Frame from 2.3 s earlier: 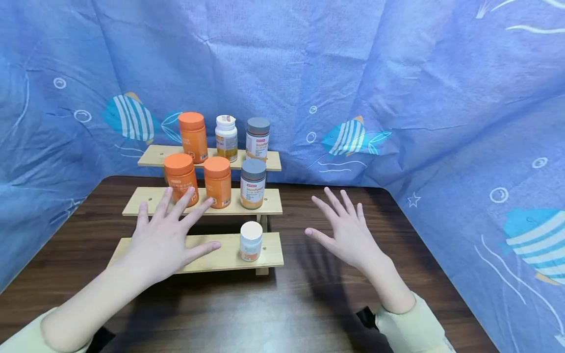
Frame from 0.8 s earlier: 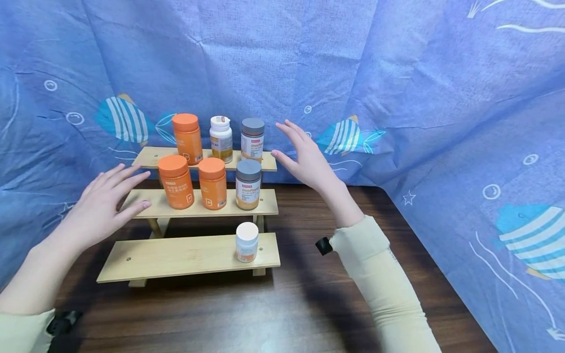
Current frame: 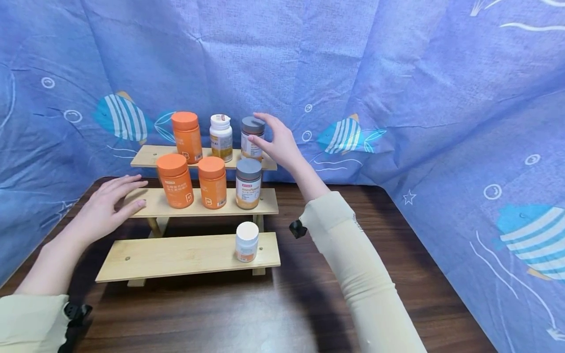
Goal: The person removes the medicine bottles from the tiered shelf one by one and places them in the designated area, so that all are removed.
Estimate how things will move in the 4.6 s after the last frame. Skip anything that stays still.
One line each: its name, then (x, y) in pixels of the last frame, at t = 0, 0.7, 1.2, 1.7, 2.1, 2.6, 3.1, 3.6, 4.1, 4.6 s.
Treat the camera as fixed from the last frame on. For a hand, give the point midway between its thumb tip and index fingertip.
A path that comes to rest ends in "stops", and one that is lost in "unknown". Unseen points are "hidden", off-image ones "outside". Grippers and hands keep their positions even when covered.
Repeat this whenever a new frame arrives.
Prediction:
gray-lidded supplement bottle: (252, 138) (251, 139) (254, 140) (269, 143) (285, 143) (302, 155) (311, 174) (305, 186) (300, 189) (299, 189)
left hand: (143, 194) (145, 201) stops
right hand: (250, 124) (251, 124) (255, 125) (272, 125) (292, 128) (310, 142) (317, 161) (310, 175) (304, 179) (304, 179)

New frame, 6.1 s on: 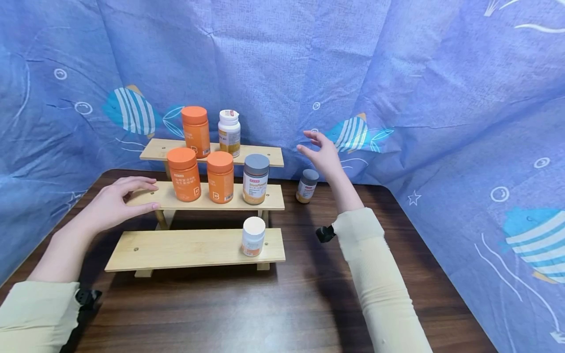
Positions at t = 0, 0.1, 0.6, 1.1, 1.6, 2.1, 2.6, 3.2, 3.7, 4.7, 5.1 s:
white bottle with yellow label: (230, 133) (230, 133) (230, 133) (230, 133) (230, 133) (230, 133) (229, 134) (230, 134) (239, 132) (277, 129) (292, 131)
right hand: (301, 138) (298, 135) (283, 121) (258, 115) (239, 115) (226, 115) (224, 115) (226, 116) (237, 113) (279, 110) (295, 113)

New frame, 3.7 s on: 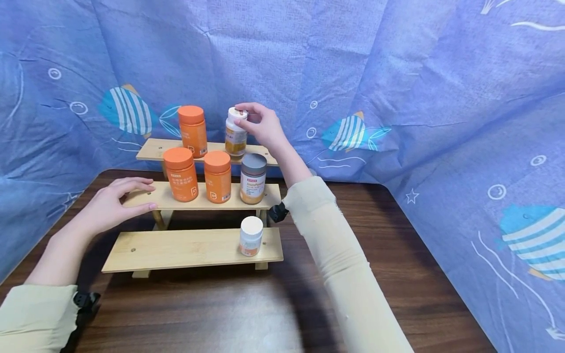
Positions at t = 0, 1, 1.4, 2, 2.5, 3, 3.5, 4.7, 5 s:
white bottle with yellow label: (236, 131) (274, 128) (289, 130) (307, 138) (321, 146) (328, 159) (330, 172) (326, 189) (326, 189)
right hand: (233, 112) (276, 109) (292, 112) (314, 120) (328, 131) (335, 146) (337, 160) (333, 178) (332, 179)

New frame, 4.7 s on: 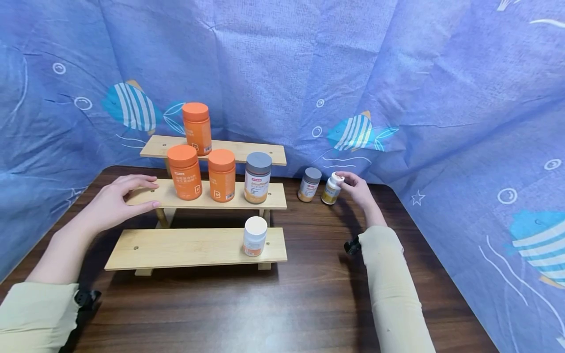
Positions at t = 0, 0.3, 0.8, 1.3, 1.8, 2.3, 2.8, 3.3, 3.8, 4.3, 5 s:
right hand: (338, 178) (338, 179) (340, 176) (344, 166) (345, 152) (341, 140) (331, 126) (315, 116) (294, 113) (267, 107) (227, 102)

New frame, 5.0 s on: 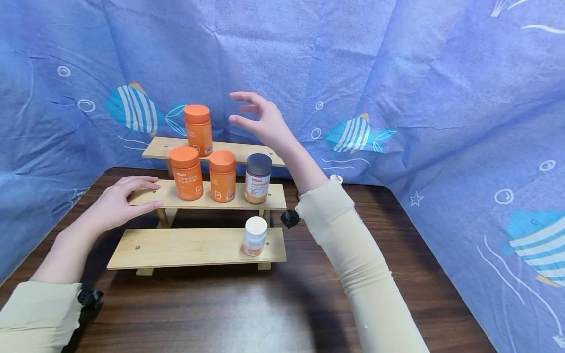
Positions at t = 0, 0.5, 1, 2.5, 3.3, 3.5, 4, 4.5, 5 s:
orange supplement bottle: (199, 130) (199, 130) (199, 130) (199, 131) (200, 128) (203, 124) (217, 119) (231, 117) (249, 113)
right hand: (228, 105) (209, 107) (201, 113) (189, 111) (192, 108) (196, 105) (212, 98) (228, 96) (249, 94)

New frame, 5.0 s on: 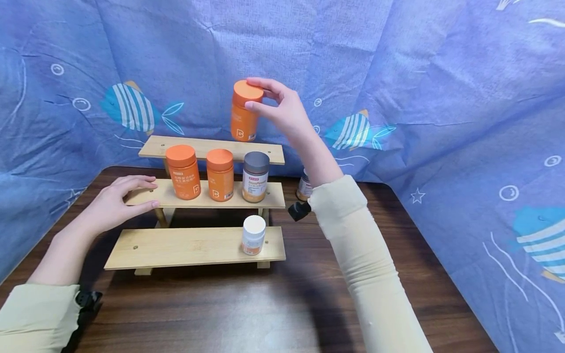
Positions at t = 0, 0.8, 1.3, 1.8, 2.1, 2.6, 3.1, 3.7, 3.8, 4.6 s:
orange supplement bottle: (245, 111) (280, 112) (308, 122) (335, 134) (346, 145) (357, 156) (359, 166) (359, 176) (359, 177) (355, 187)
right hand: (245, 91) (285, 92) (317, 101) (347, 113) (358, 125) (367, 139) (368, 151) (368, 163) (368, 164) (364, 174)

